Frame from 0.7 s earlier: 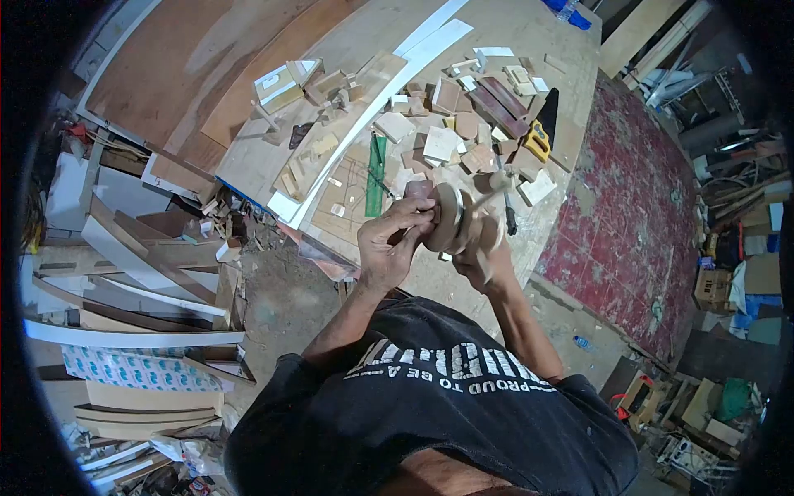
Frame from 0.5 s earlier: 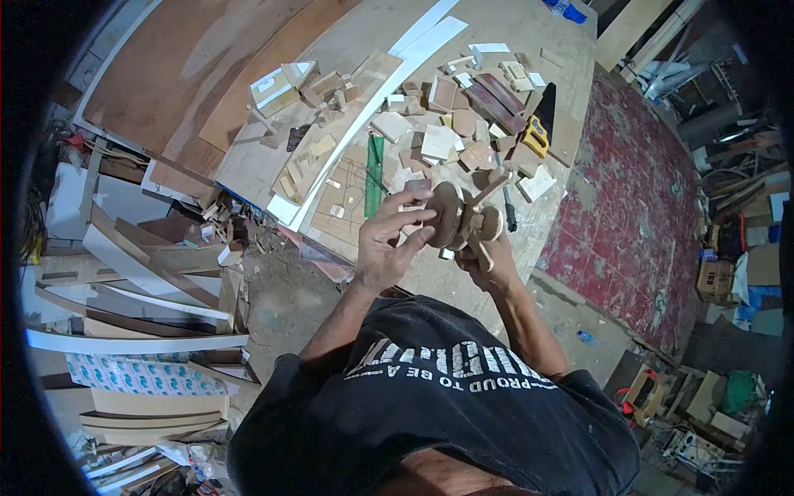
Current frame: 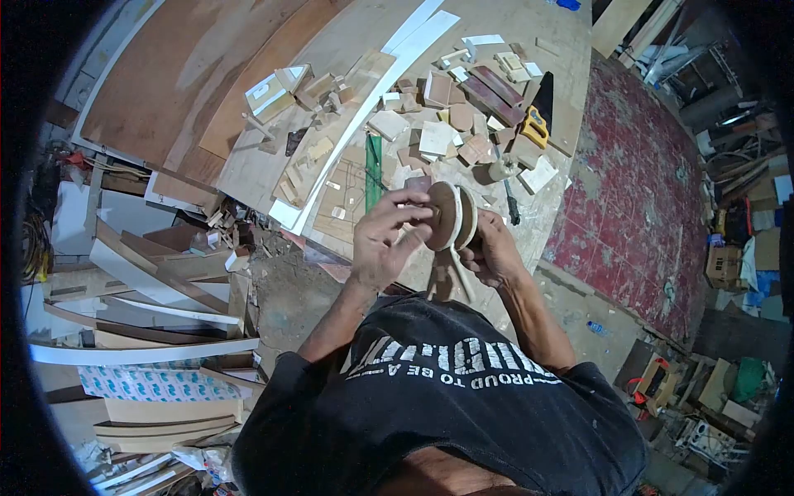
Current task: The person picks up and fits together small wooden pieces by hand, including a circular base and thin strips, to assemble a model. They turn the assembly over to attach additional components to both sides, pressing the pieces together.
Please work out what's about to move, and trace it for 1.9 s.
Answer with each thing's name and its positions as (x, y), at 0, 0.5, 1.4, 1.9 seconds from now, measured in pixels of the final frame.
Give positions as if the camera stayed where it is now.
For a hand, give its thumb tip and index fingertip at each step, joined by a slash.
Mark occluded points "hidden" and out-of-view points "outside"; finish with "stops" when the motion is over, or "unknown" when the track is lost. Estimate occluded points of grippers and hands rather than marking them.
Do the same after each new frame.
round wooden disc assembly with thin strips: (452, 218) (454, 220) (437, 214) (435, 248)
left hand: (427, 226)/(427, 213) (432, 229)/(438, 213) (418, 224)/(423, 203) (431, 249)/(430, 235)
right hand: (468, 207)/(452, 222) (470, 208)/(462, 228) (442, 224)/(456, 232) (469, 242)/(468, 222)

